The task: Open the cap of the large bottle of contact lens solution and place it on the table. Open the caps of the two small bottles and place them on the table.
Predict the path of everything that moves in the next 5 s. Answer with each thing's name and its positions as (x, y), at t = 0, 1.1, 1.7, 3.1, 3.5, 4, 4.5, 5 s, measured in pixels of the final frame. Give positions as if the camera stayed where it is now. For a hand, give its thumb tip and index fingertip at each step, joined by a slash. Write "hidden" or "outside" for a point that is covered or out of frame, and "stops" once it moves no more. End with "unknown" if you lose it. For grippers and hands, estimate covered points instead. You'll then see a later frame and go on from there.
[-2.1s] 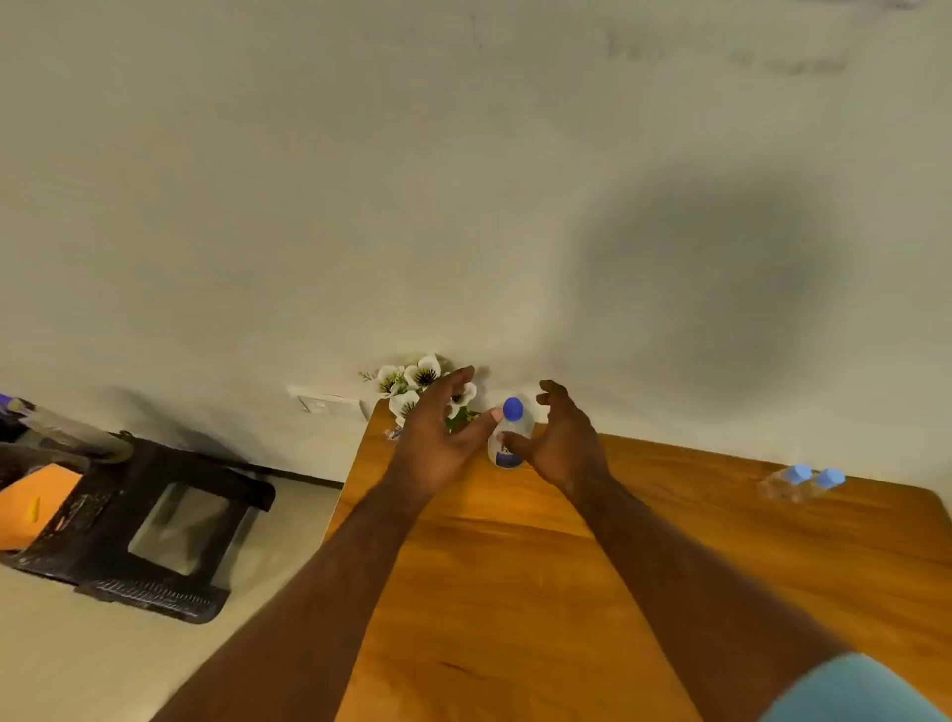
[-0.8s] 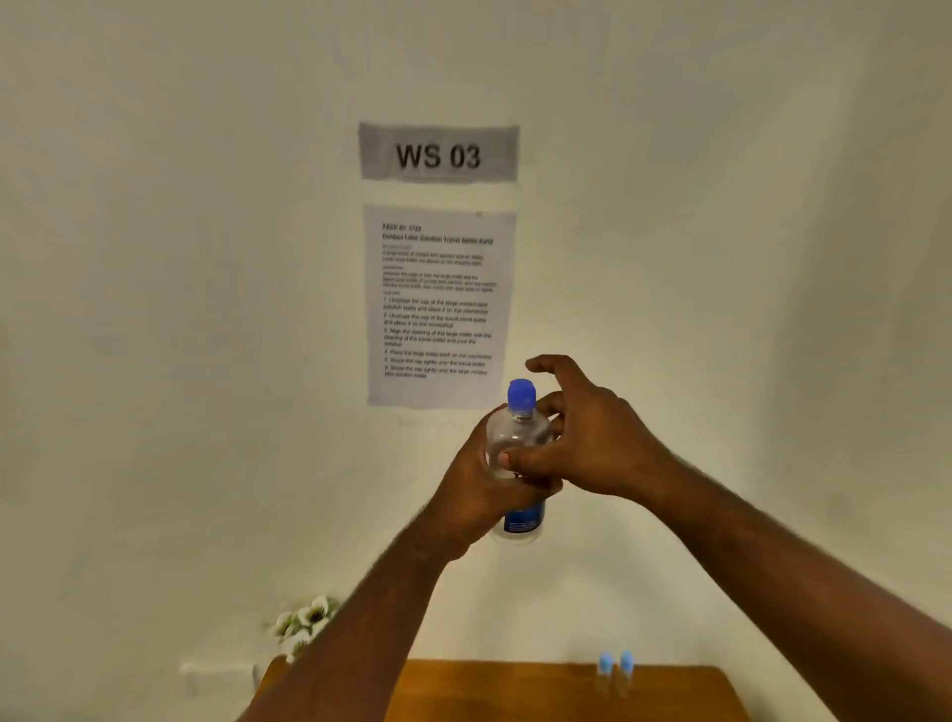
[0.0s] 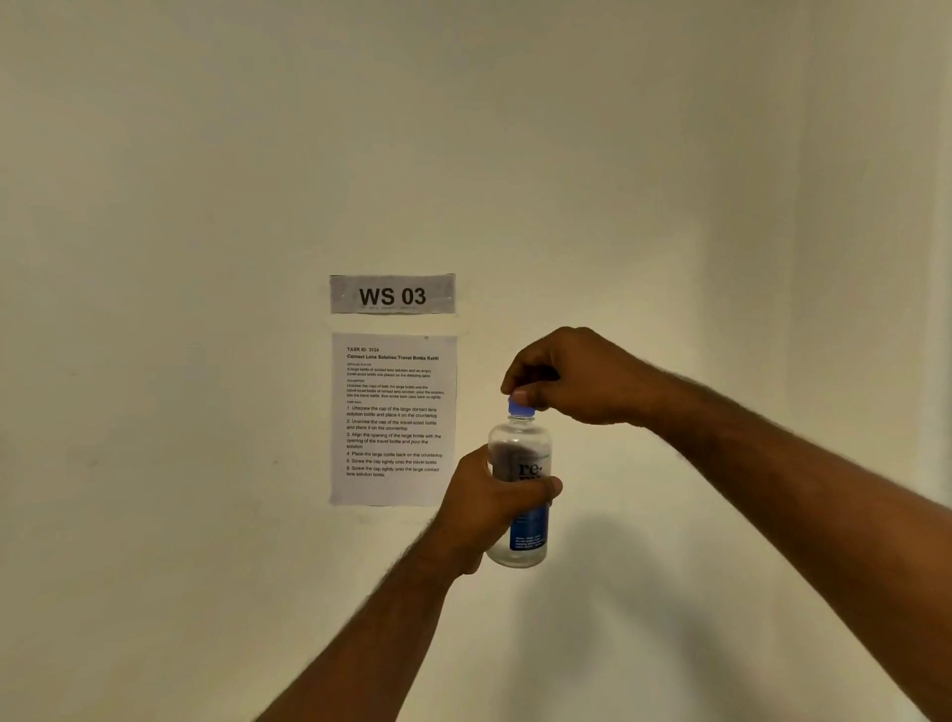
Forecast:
large clear solution bottle with blue label: (519, 493) (516, 505) (463, 548) outside stops
dark blue bottle cap: (522, 405) (519, 413) (493, 435) outside outside stops
left hand: (553, 486)/(534, 456) (552, 495)/(528, 466) (501, 547)/(475, 501) outside outside outside outside outside
right hand: (515, 398)/(508, 393) (516, 421)/(485, 398) (491, 453)/(483, 430) outside outside outside outside outside

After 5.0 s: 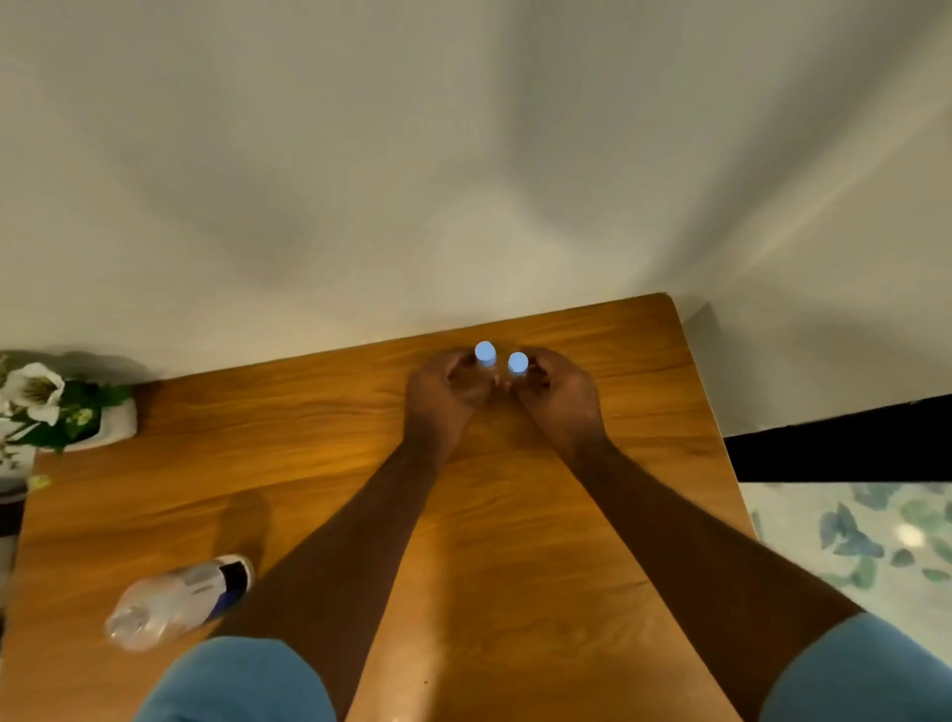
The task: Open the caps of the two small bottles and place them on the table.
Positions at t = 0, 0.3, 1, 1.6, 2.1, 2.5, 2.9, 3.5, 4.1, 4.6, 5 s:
small clear travel bottle: (483, 377) (434, 533) (386, 647) (152, 652) hidden hidden hidden hidden hidden hidden hidden
light blue small cap: (485, 353) (434, 513) (386, 632) (114, 607) hidden hidden hidden hidden hidden hidden hidden
small clear travel bottle: (516, 384) (482, 526) (460, 619) (455, 604) stops
light blue small cap: (518, 363) (481, 510) (457, 610) (441, 637) stops
left hand: (496, 376)/(478, 355) (445, 536)/(428, 510) (402, 651)/(376, 603) (179, 678)/(145, 640) unknown
right hand: (514, 373)/(516, 351) (475, 527)/(481, 493) (437, 652)/(462, 573) outside/(21, 719) unknown

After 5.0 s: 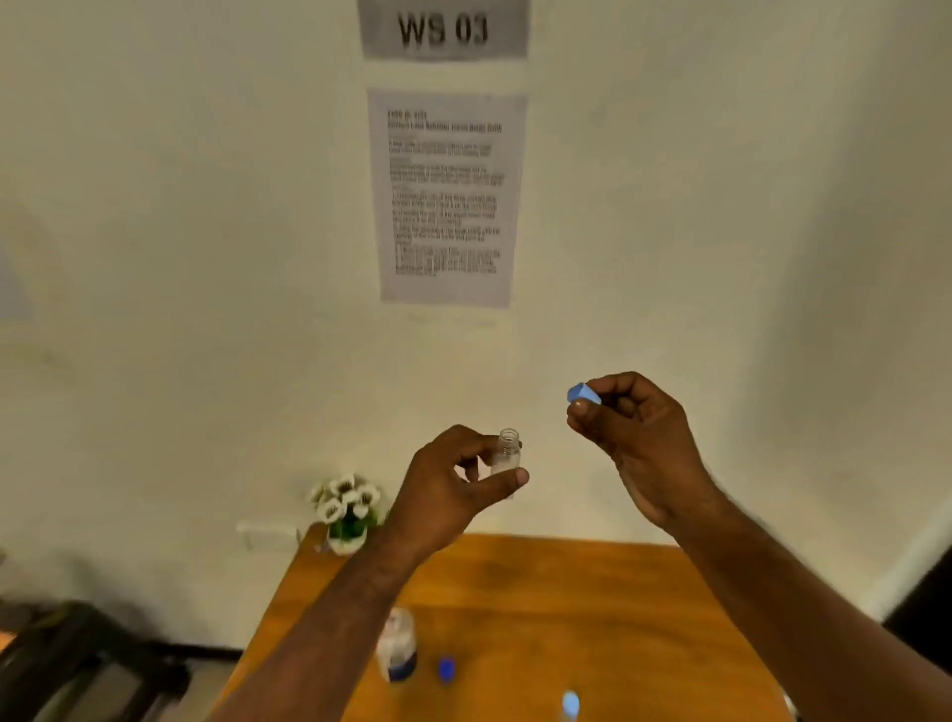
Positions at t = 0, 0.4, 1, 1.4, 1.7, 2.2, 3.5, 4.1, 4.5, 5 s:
small clear travel bottle: (506, 460) (472, 643) outside stops
light blue small cap: (583, 396) (516, 624) outside stops
small clear travel bottle: outside outside outside outside outside outside (567, 225) (573, 196) (565, 196) (565, 197)
light blue small cap: (571, 703) (571, 703) (571, 703) (571, 703) (571, 703) (568, 710) hidden hidden (562, 136) (572, 123)
left hand: (522, 473)/(513, 447) (485, 664)/(478, 632) outside/(465, 713) outside/(470, 686) outside/(532, 657) outside/(564, 711) (583, 220)/(571, 227) (587, 195)/(584, 206) (577, 196)/(577, 198) (576, 215)/(575, 211)
right hand: (579, 412)/(586, 392) (513, 643)/(517, 608) outside outside/(493, 697) outside/(566, 688) outside/(624, 703) (552, 169)/(575, 159) (554, 130)/(575, 109) (559, 131)/(563, 110) (578, 132)/(568, 105)

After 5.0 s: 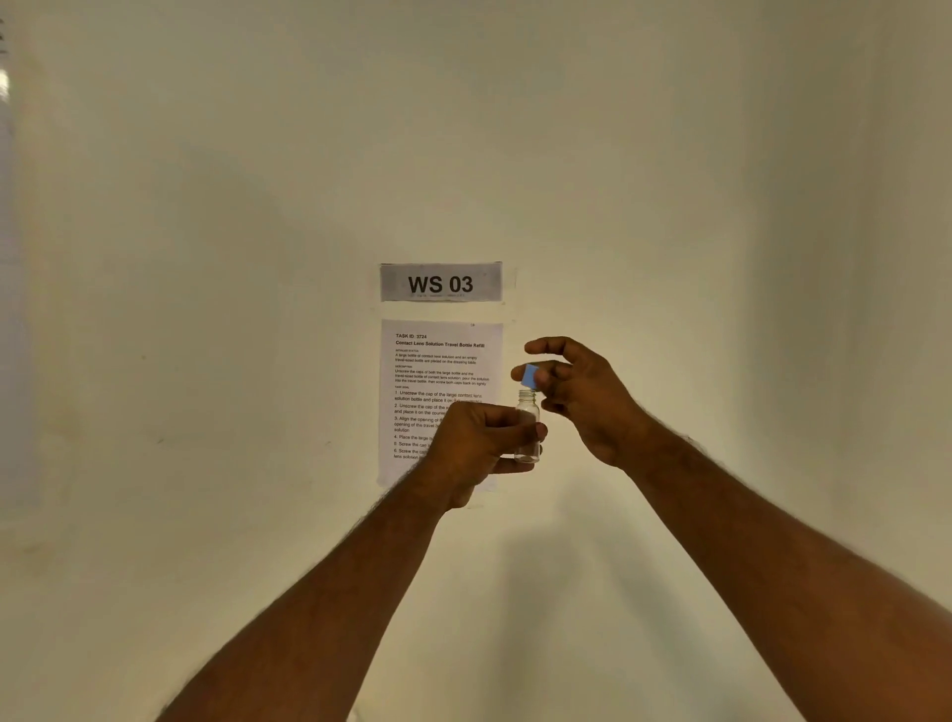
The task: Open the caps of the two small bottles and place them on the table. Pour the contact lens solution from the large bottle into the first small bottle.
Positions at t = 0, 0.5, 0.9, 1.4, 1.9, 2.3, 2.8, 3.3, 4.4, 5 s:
large clear solution bottle with blue label: outside outside outside outside outside outside outside outside outside (572, 633)
small clear travel bottle: outside outside outside outside outside outside outside outside outside (494, 635)
small clear travel bottle: (528, 427) (538, 572) outside outside outside outside outside outside outside hidden
light blue small cap: (530, 375) (587, 518) outside outside outside outside outside outside outside hidden
left hand: (541, 431)/(540, 427) (545, 574)/(542, 563) outside outside outside outside outside outside outside (500, 642)/(496, 624)
right hand: (537, 373)/(529, 354) (588, 516)/(596, 508) outside outside outside outside outside outside outside (543, 640)/(561, 579)

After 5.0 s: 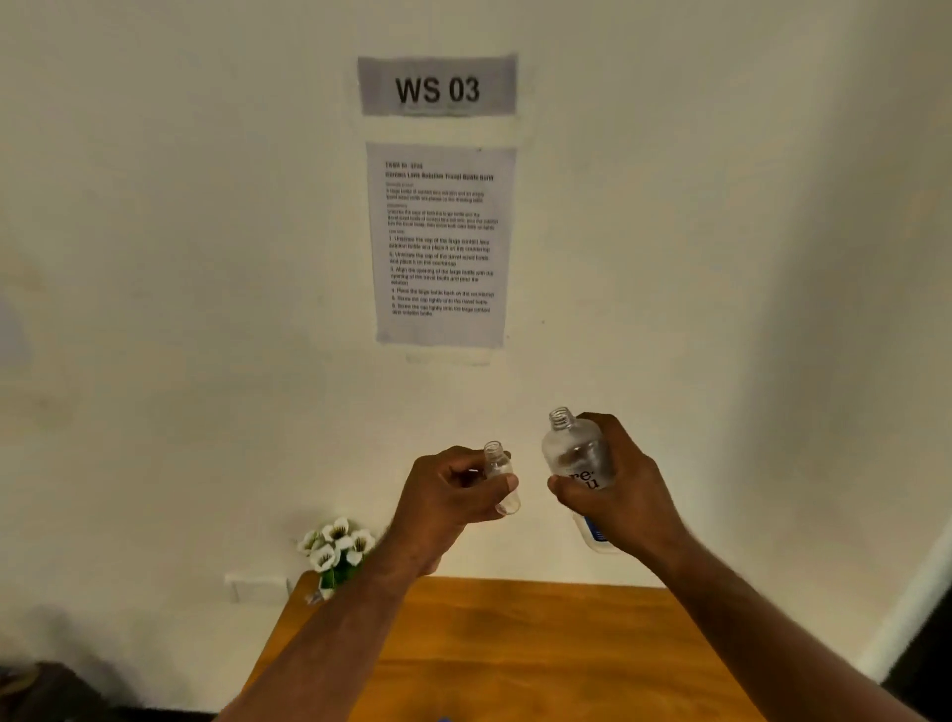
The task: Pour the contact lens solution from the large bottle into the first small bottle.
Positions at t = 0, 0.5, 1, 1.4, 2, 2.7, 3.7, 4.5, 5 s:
large clear solution bottle with blue label: (582, 476) (613, 392) (627, 372) (625, 377) (620, 374) (613, 369) stops
small clear travel bottle: (501, 478) (536, 431) (550, 411) (549, 424) (544, 439) stops
left hand: (507, 484)/(503, 468) (553, 423)/(552, 408) (571, 408)/(571, 393) (570, 422)/(572, 407) (563, 436)/(565, 423) (555, 431)/(555, 415) stops
right hand: (552, 483)/(573, 428) (578, 436)/(599, 356) (603, 421)/(612, 331) (611, 430)/(600, 336) (623, 418)/(585, 334) (622, 409)/(576, 325) stops

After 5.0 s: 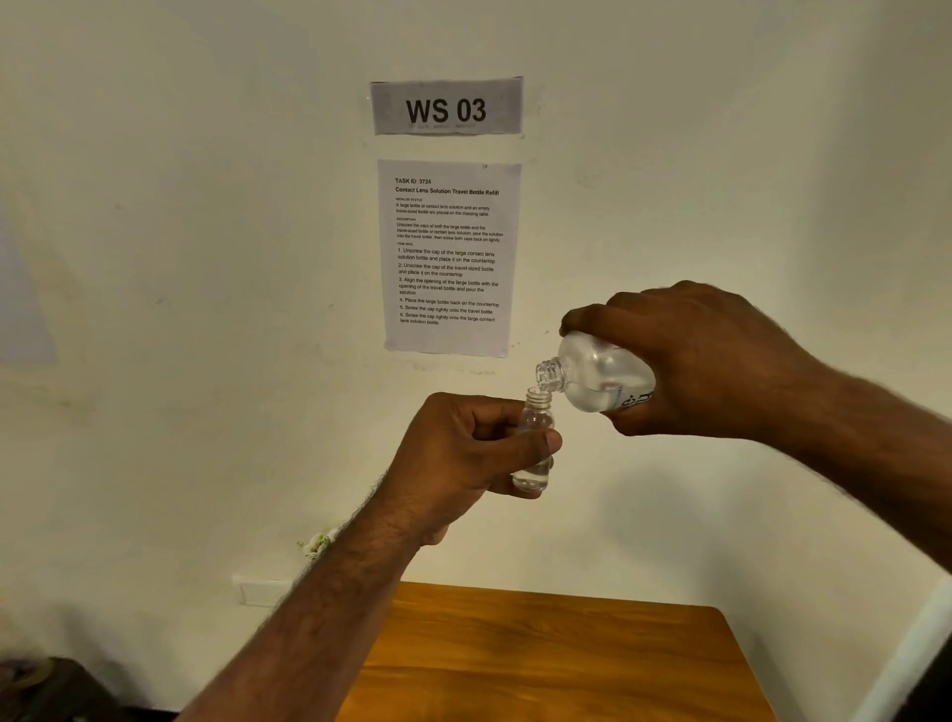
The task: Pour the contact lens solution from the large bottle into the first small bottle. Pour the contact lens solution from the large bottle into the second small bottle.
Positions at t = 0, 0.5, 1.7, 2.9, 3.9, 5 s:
large clear solution bottle with blue label: (604, 374) (605, 373) (604, 379) (607, 381) (608, 398) (561, 704)
small clear travel bottle: (533, 441) (533, 442) (531, 447) (536, 448) (538, 459) outside
left hand: (547, 437)/(547, 421) (548, 437)/(550, 421) (545, 443)/(548, 426) (550, 445)/(550, 425) (551, 452)/(554, 431) outside
right hand: (615, 412)/(568, 329) (615, 411)/(568, 330) (618, 414)/(567, 334) (619, 415)/(570, 339) (609, 439)/(575, 356) outside/(560, 657)

